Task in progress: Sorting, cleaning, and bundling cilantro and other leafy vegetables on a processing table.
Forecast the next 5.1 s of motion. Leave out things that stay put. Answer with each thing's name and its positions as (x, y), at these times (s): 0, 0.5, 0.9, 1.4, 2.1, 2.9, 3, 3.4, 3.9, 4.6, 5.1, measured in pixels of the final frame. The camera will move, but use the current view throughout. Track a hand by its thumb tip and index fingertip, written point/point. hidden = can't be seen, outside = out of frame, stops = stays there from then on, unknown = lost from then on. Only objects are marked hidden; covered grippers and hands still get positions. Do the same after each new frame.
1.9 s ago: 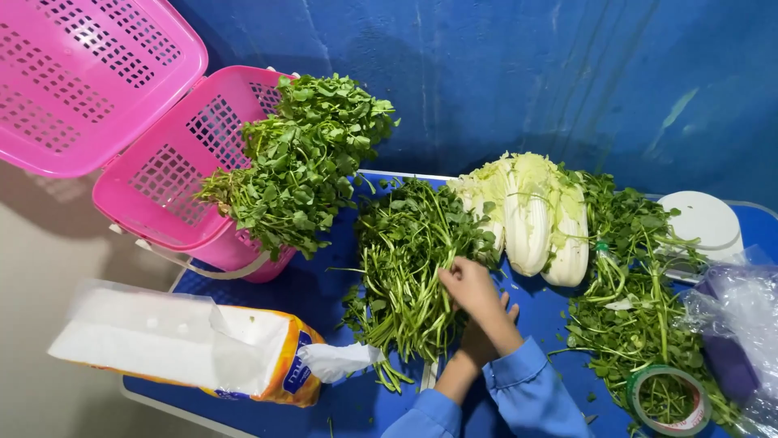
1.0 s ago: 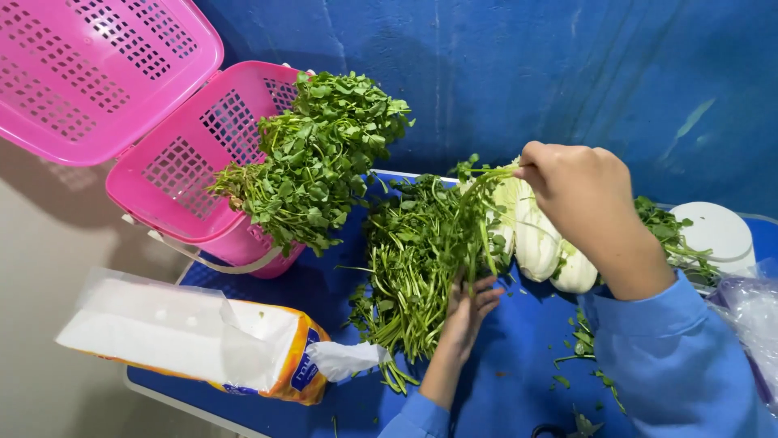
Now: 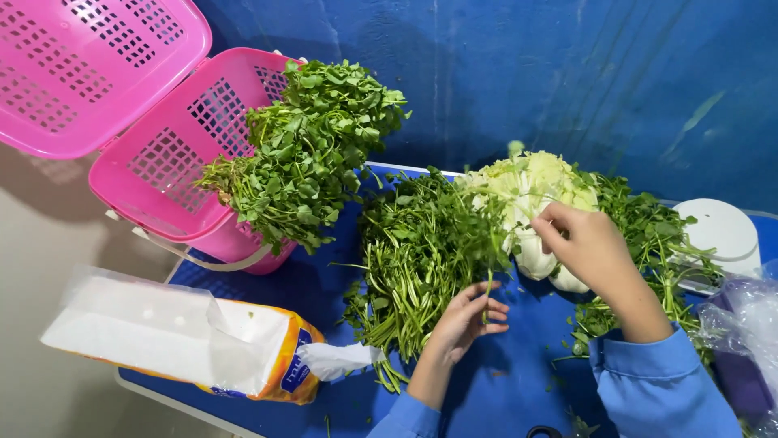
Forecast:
small bunch of leafy green stems: (496, 217) (493, 218) (499, 218) (539, 216) (571, 285) (541, 302) (539, 301) (594, 299) (581, 303) (573, 301) (571, 303)
left hand: (488, 295)/(494, 286) (476, 284)/(495, 282) (470, 283)/(492, 285) (493, 306)/(507, 311) (549, 331)/(558, 315) (537, 316)/(537, 317) (536, 318)/(535, 317) (502, 284)/(489, 288) (478, 294)/(485, 283) (492, 292)/(499, 287) (508, 265)/(503, 268)
right hand: (538, 218)/(543, 240) (526, 231)/(524, 244) (529, 227)/(526, 235) (565, 258)/(558, 262) (569, 311)/(572, 309) (536, 330)/(550, 321) (534, 331)/(549, 318) (574, 319)/(579, 308) (563, 321)/(566, 312) (557, 320)/(562, 311) (556, 321)/(561, 314)

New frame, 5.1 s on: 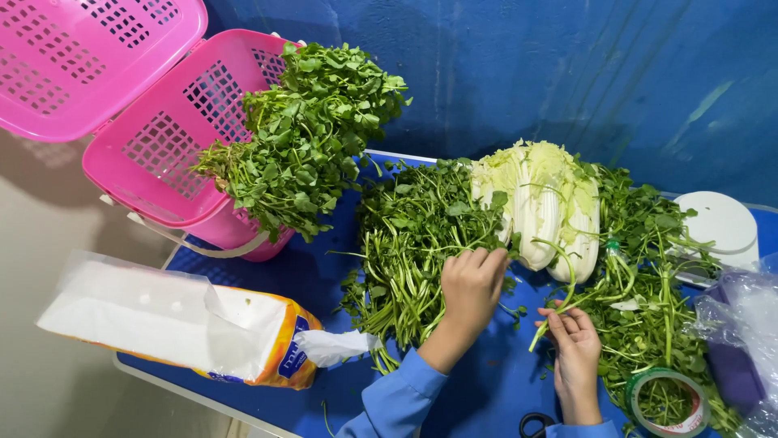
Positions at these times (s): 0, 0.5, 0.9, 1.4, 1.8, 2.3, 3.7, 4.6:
small bunch of leafy green stems: (569, 296) (571, 295) (570, 296) (553, 297) (584, 309) (586, 305) (583, 304) (571, 302)
left hand: (507, 257)/(502, 260) (524, 232)/(522, 226) (552, 307)/(569, 279) (536, 337)/(544, 299) (518, 312)/(522, 281) (473, 289)/(474, 289) (469, 307)/(456, 313) (553, 309)/(549, 311)
right hand: (553, 313)/(558, 306) (553, 313)/(559, 306) (558, 319)/(561, 313) (548, 320)/(545, 310) (564, 323)/(568, 322) (568, 319)/(577, 320) (566, 319)/(571, 317) (544, 327)/(545, 318)

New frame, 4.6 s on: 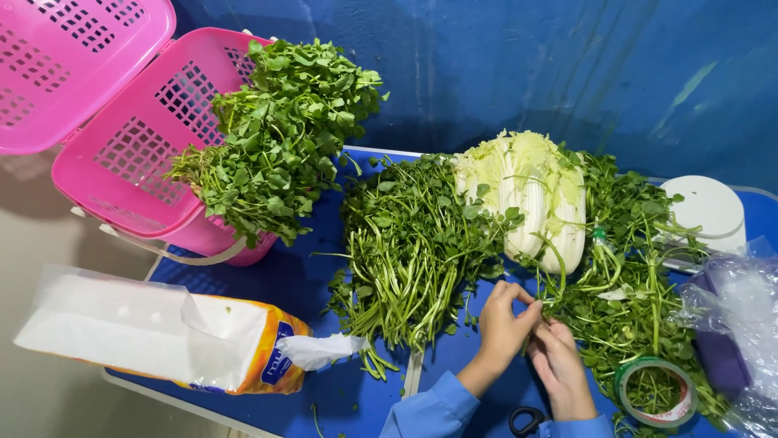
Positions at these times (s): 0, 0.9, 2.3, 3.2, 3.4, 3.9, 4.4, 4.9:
small bunch of leafy green stems: (557, 296) (552, 296) (577, 296) (565, 298) (564, 301) (562, 300) (559, 299) (551, 298)
left hand: (537, 304)/(533, 306) (425, 282)/(434, 271) (416, 234)/(417, 231) (520, 299)/(526, 294) (516, 290)/(524, 285) (488, 301)/(489, 305) (502, 318)/(498, 322) (524, 320)/(524, 293)
right hand: (531, 320)/(532, 311) (531, 318)/(528, 304) (555, 313)/(555, 302) (543, 316)/(537, 305) (543, 316)/(538, 304) (542, 317)/(537, 304) (538, 316)/(532, 304) (530, 318)/(526, 311)

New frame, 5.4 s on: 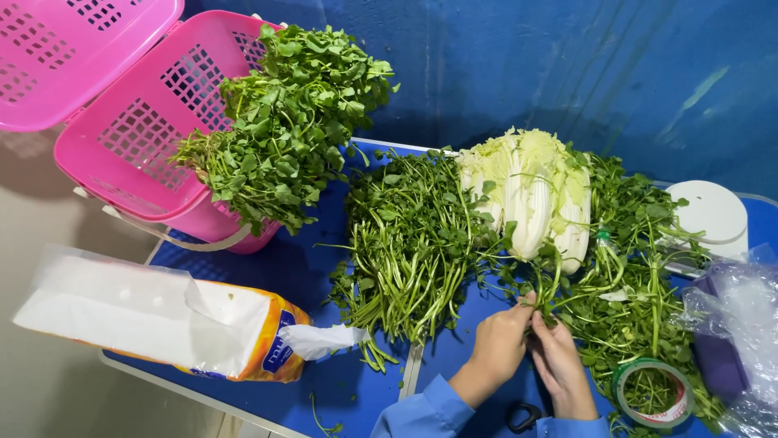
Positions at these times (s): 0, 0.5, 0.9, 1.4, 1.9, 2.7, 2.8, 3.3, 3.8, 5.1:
left hand: (528, 323)/(536, 297) (522, 332)/(532, 293) (531, 340)/(536, 298) (452, 273)/(462, 266) (444, 256)/(438, 256) (459, 240)/(458, 248) (455, 232)/(455, 224) (433, 255)/(443, 242) (477, 312)/(475, 307) (539, 191)/(526, 195)

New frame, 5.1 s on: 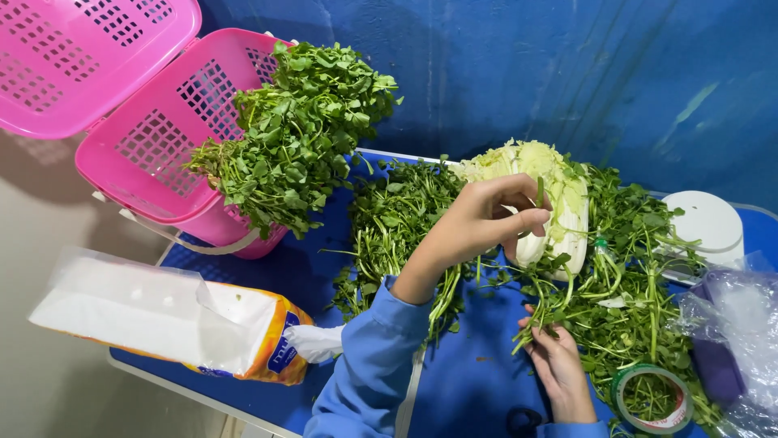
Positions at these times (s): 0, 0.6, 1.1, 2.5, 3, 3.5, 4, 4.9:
left hand: (537, 192)/(525, 195) (533, 222)/(533, 219) (524, 229)/(515, 232) (547, 325)/(545, 304) (536, 343)/(565, 318) (496, 301)/(481, 303) (518, 284)/(518, 259) (542, 322)/(557, 300)
right hand: (533, 328)/(529, 310) (532, 326)/(528, 309) (530, 326)/(527, 309) (547, 321)/(542, 312) stops

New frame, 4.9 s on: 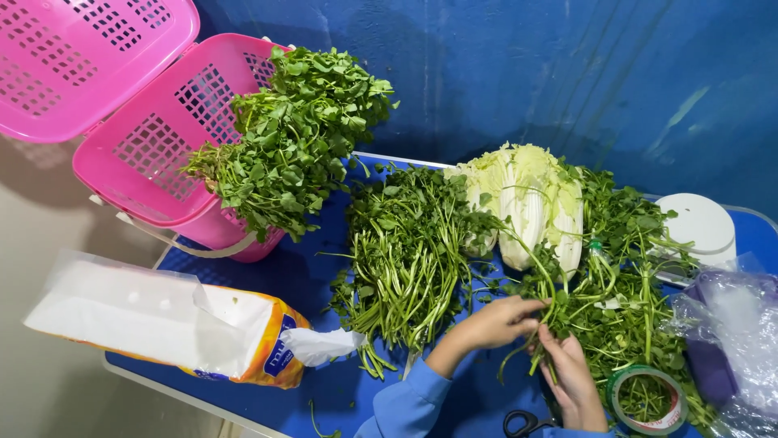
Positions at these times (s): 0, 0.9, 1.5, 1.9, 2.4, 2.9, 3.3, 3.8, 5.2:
left hand: (535, 322)/(550, 300) (538, 256)/(517, 232) (443, 251)/(446, 246) (440, 255)/(443, 227) (464, 236)/(478, 224) (525, 287)/(546, 258) (525, 321)/(561, 285) (529, 310)/(563, 283) (438, 262)/(441, 269)

